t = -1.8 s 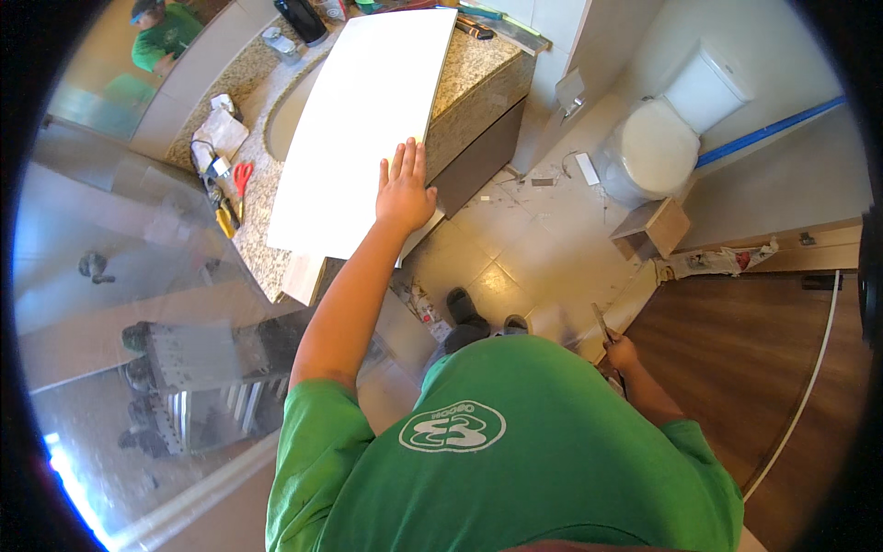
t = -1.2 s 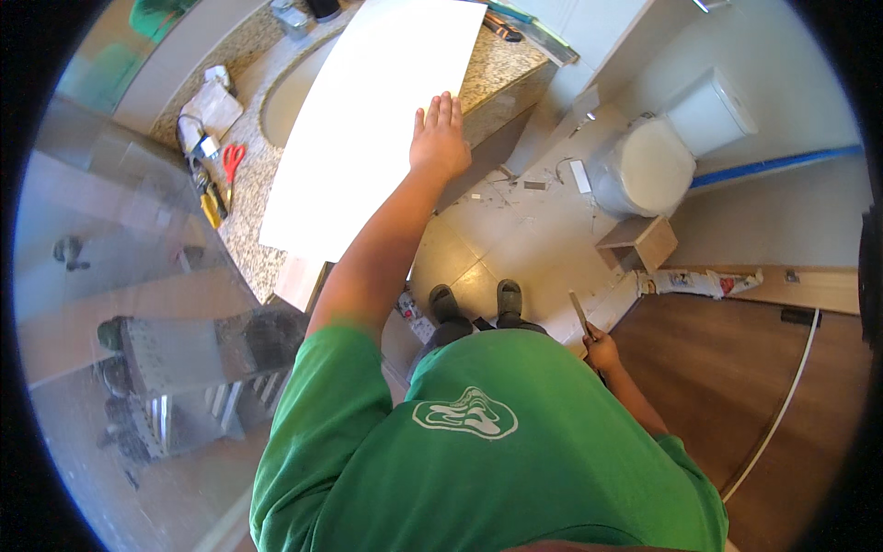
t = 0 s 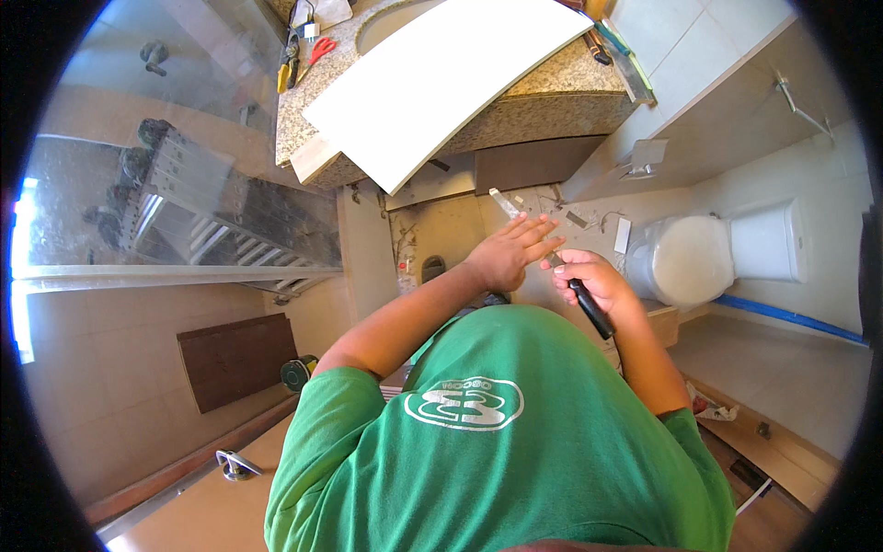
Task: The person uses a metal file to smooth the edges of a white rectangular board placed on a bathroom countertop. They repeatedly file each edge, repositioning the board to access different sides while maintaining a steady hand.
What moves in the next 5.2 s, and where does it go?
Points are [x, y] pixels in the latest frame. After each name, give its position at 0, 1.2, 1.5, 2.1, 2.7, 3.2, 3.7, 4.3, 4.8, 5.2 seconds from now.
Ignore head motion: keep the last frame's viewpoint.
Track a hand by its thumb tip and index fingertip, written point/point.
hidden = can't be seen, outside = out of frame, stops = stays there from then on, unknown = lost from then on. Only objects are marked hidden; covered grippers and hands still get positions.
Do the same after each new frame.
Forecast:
white rectangular board: [436, 75] [436, 75] [436, 75] [436, 75] [417, 82] [410, 86] [412, 87] [416, 86] [429, 64] [429, 64]
metal file with black handle: [555, 262] [600, 309] [620, 310] [605, 325] [470, 212] [426, 213] [424, 198] [481, 140] [548, 298] [564, 350]
left hand: [519, 260]/[560, 239] [419, 309]/[401, 303] [468, 244]/[482, 251] [443, 296]/[442, 310] [382, 174]/[388, 185] [387, 179]/[392, 191] [387, 179]/[394, 191] [387, 179]/[394, 188] [418, 195]/[417, 158] [472, 137]/[487, 103]
right hand: [558, 269]/[546, 267] [600, 346]/[606, 341] [616, 349]/[623, 356] [603, 341]/[609, 342] [489, 249]/[486, 226] [454, 267]/[436, 225] [447, 245]/[433, 207] [481, 180]/[481, 146] [539, 326]/[551, 302] [553, 370]/[566, 354]

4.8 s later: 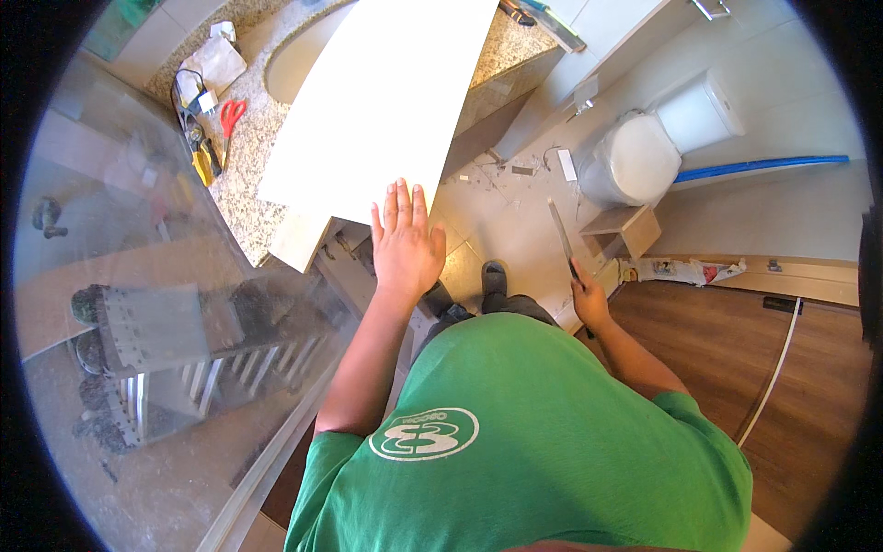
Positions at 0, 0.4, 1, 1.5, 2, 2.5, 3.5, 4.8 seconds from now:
white rectangular board: [378, 94] [378, 94] [378, 94] [393, 74] hidden hidden [377, 128] [376, 135]
metal file with black handle: [568, 255] [594, 290] [591, 293] [580, 268] [579, 283] [560, 262] [449, 219] [461, 172]
left hand: [436, 224]/[414, 187] [449, 143]/[450, 104] [421, 126]/[381, 101] [389, 151]/[348, 131] unknown
right hand: [574, 282]/[573, 258] [594, 311]/[597, 291] [589, 317]/[593, 310] [583, 286]/[586, 285] [580, 297]/[585, 295] [565, 277]/[568, 278] [473, 241]/[482, 253] [483, 194]/[490, 217]

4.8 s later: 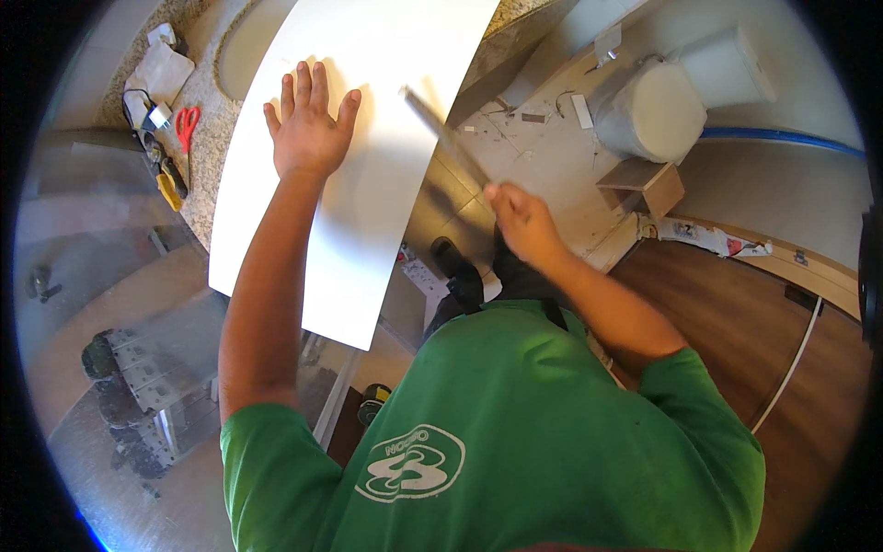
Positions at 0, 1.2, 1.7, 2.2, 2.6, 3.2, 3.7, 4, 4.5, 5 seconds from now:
white rectangular board: [348, 127] hidden hidden [348, 122] [350, 107] [355, 106] [358, 104] [360, 103] stops
metal file with black handle: [459, 156] [454, 145] [444, 178] [528, 89] [470, 157] [474, 113] [484, 93] [489, 23] [490, 16] [479, 26]
right hand: [489, 185]/[498, 208] [479, 173]/[495, 199] [475, 207]/[488, 226] [541, 132]/[534, 111] [506, 202]/[492, 165] [511, 159]/[498, 121] [516, 135]/[505, 97] [509, 66]/[500, 32] [516, 57]/[503, 25] [505, 65]/[489, 32]

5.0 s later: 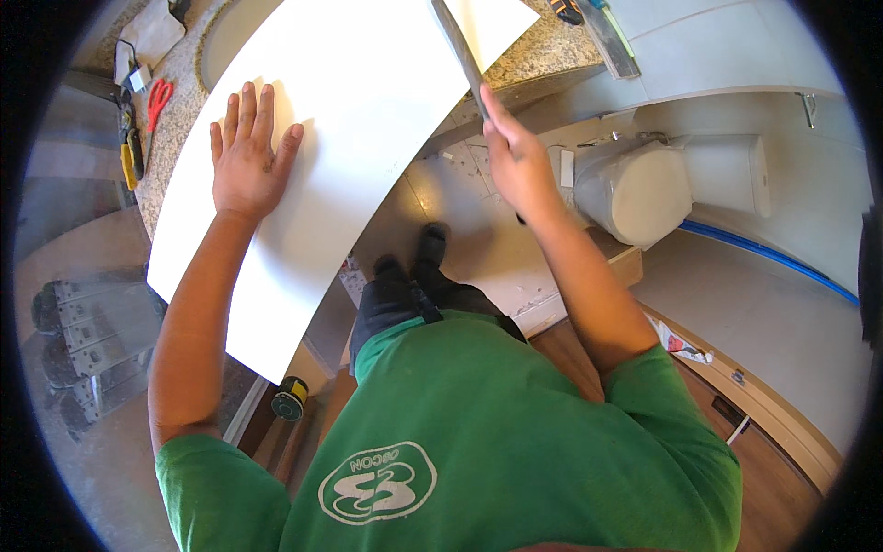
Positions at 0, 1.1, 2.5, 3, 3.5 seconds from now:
white rectangular board: [328, 135] [320, 145] hidden [318, 131] [324, 103]
metal file with black handle: [475, 80] [452, 122] [482, 98] [534, 91] [591, 224]
right hand: [486, 133]/[482, 91] [475, 199]/[465, 153] [492, 147]/[492, 108] [534, 136]/[538, 103] [585, 256]/[593, 229]

